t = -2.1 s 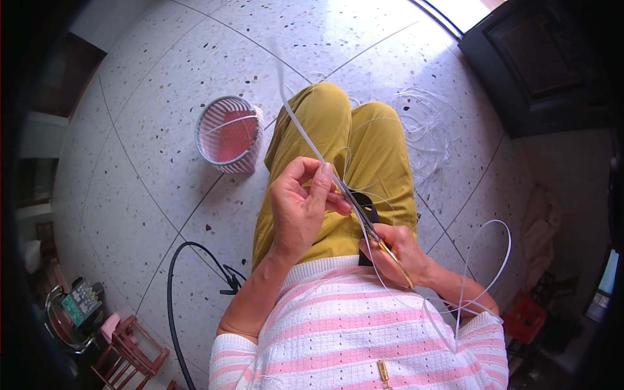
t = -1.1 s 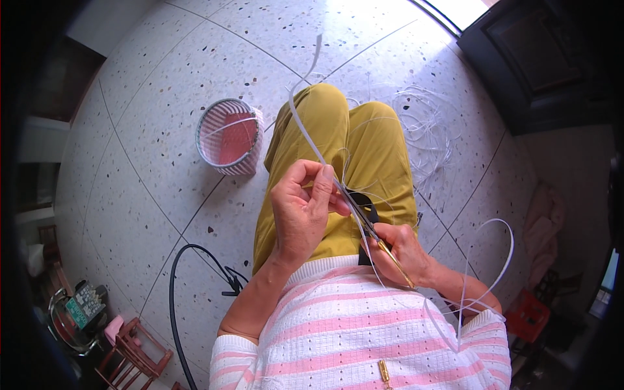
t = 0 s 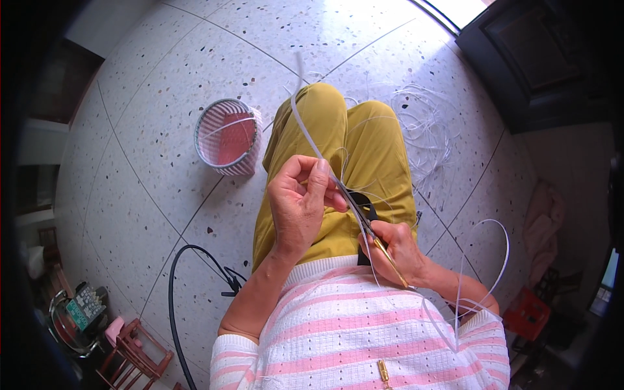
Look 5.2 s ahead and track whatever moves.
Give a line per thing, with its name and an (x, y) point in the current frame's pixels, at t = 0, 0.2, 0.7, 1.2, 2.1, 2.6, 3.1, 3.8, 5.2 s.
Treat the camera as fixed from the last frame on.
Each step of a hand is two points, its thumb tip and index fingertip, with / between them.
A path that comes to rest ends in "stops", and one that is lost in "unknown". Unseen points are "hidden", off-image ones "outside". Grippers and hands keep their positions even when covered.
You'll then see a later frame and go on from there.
long translucent white plastic strip: (329, 170) (328, 170) (329, 170) (328, 169) (331, 172) (333, 173) (333, 173) (331, 173) (341, 173)
left hand: (326, 162)/(330, 172) (321, 159)/(327, 169) (325, 157)/(329, 169) (318, 151)/(323, 162) (321, 153)/(326, 164) (327, 156)/(330, 168) (327, 156)/(329, 169) (319, 150)/(324, 165) (312, 150)/(317, 163)

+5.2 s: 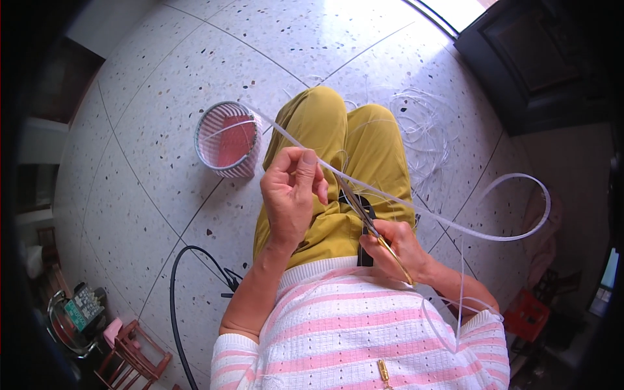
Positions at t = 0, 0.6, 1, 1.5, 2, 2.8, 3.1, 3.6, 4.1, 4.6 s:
left hand: (314, 152)/(318, 165) (329, 164)/(331, 173) (333, 167)/(334, 176) (328, 164)/(329, 174) (329, 167)/(330, 174) (334, 167)/(335, 179) (333, 166)/(335, 177) stops

